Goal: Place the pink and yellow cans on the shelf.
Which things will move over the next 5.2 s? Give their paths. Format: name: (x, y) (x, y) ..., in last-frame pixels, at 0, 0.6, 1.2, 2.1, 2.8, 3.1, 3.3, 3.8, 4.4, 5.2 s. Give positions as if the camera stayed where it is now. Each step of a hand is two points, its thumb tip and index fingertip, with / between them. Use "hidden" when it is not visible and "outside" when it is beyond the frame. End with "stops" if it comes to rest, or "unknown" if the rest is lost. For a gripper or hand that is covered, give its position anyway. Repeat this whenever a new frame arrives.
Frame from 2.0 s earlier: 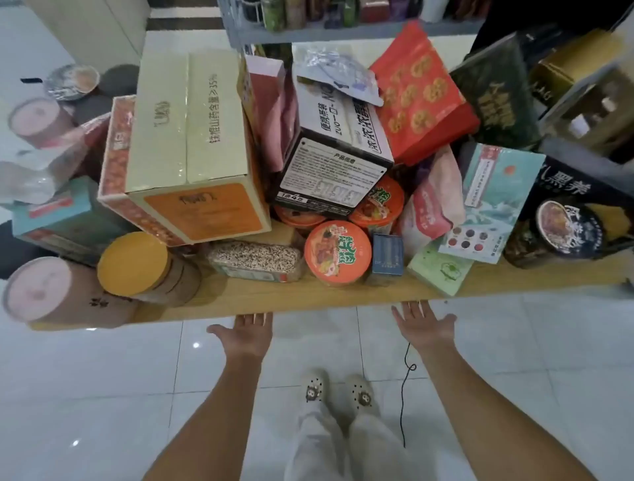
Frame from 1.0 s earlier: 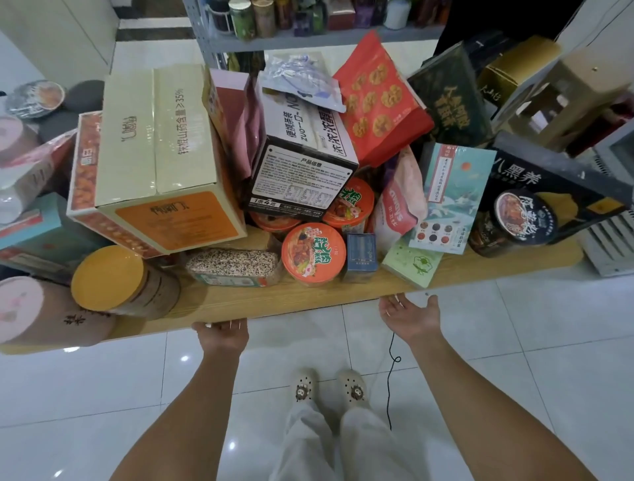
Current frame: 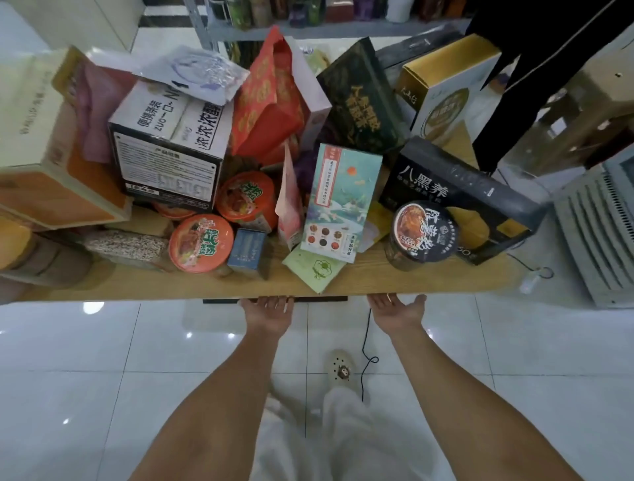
pink cylindrical can: (10, 290) (10, 290) (10, 290) (10, 290) (0, 261) (16, 263) (20, 263) (11, 290) outside hidden
yellow-lidded can: (40, 255) (40, 255) (40, 255) (40, 255) (48, 253) (69, 252) (65, 257) (60, 279) outside hidden
left hand: (249, 287)/(273, 282) (141, 307)/(179, 298) (35, 305)/(88, 293) (9, 348)/(29, 346) outside outside outside outside outside unknown
right hand: (419, 286)/(383, 281) (294, 304)/(273, 296) (221, 289)/(203, 291) (172, 313)/(179, 319) outside/(45, 250) outside/(59, 240) outside/(52, 238) outside/(34, 248) outside unknown

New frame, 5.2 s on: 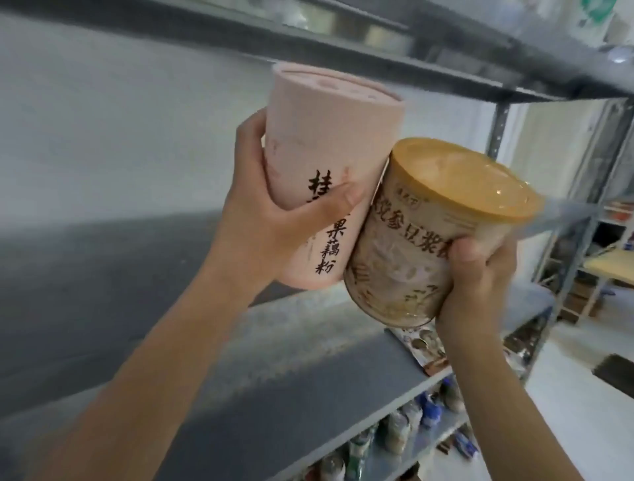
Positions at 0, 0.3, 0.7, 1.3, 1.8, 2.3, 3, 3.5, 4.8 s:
pink cylindrical can: (325, 177) (180, 173) (113, 233) (71, 232) outside outside outside outside hidden
yellow-lidded can: (431, 233) (291, 208) (218, 236) (172, 228) (88, 204) (7, 196) outside outside hidden
left hand: (355, 195)/(289, 122) (211, 171)/(139, 112) (146, 220)/(66, 184) (96, 249)/(40, 129) outside outside outside outside outside
right hand: (458, 226)/(451, 196) (298, 186)/(302, 172) (222, 218)/(225, 192) (160, 263)/(165, 175) (99, 215)/(87, 164) (40, 187)/(18, 159) (2, 201)/(2, 156) outside outside

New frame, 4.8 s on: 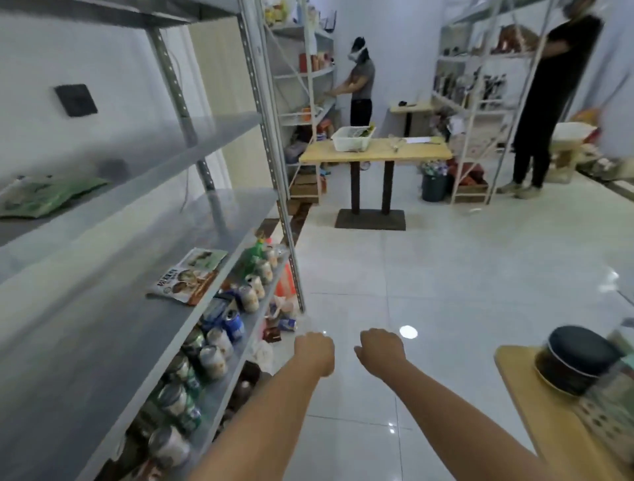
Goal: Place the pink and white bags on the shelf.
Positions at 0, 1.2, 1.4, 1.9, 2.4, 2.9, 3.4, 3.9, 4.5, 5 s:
left hand: (325, 357)/(322, 345) outside outside outside outside outside outside outside (600, 397)/outside outside
right hand: (357, 344)/(365, 343) outside unknown

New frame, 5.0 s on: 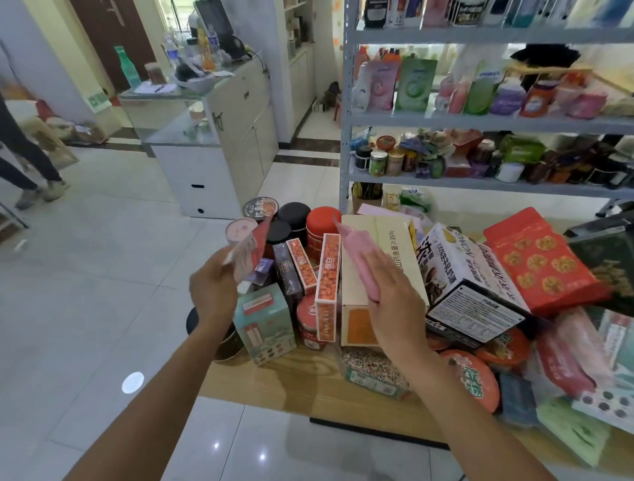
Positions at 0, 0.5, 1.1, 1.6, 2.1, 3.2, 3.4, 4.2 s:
white and coral detergent pouch: (249, 252) (220, 287) hidden hidden hidden hidden hidden hidden
pink pouch: (361, 258) (388, 238) hidden hidden hidden hidden hidden hidden
left hand: (228, 263)/(237, 250) (221, 326)/(202, 311) unknown
right hand: (370, 293)/(364, 247) (407, 226)/(397, 224) unknown

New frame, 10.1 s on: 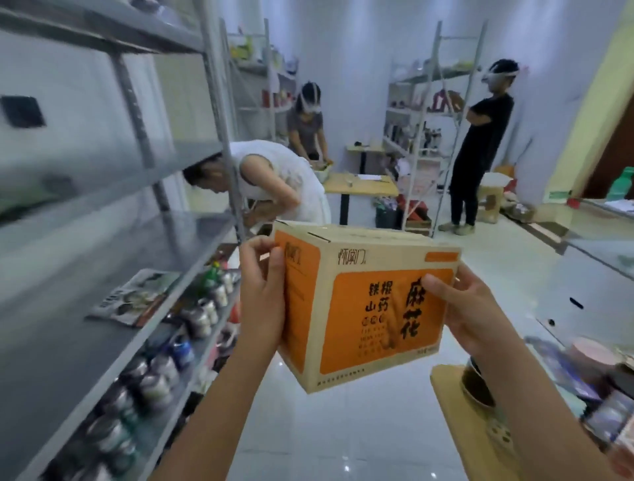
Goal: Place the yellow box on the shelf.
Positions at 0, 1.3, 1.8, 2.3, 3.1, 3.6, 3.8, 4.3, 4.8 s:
yellow and orange cardboard box: (365, 303) (163, 135) (160, 130) (148, 125) (143, 123) (142, 123) (145, 124) (146, 123) (154, 114)
left hand: (280, 242)/(282, 245) (155, 152)/(93, 86) (148, 137)/(122, 104) (138, 129)/(115, 104) (134, 126)/(112, 103) (134, 126)/(112, 104) (133, 126)/(114, 104) (136, 126)/(112, 102) (167, 127)/(164, 129)
right hand: (428, 285)/(420, 257) (183, 131)/(181, 125) (166, 120)/(167, 114) (154, 116)/(157, 113) (148, 115)/(151, 118) (148, 116)/(150, 119) (151, 117)/(153, 118) (153, 116)/(155, 119) (185, 127)/(184, 129)

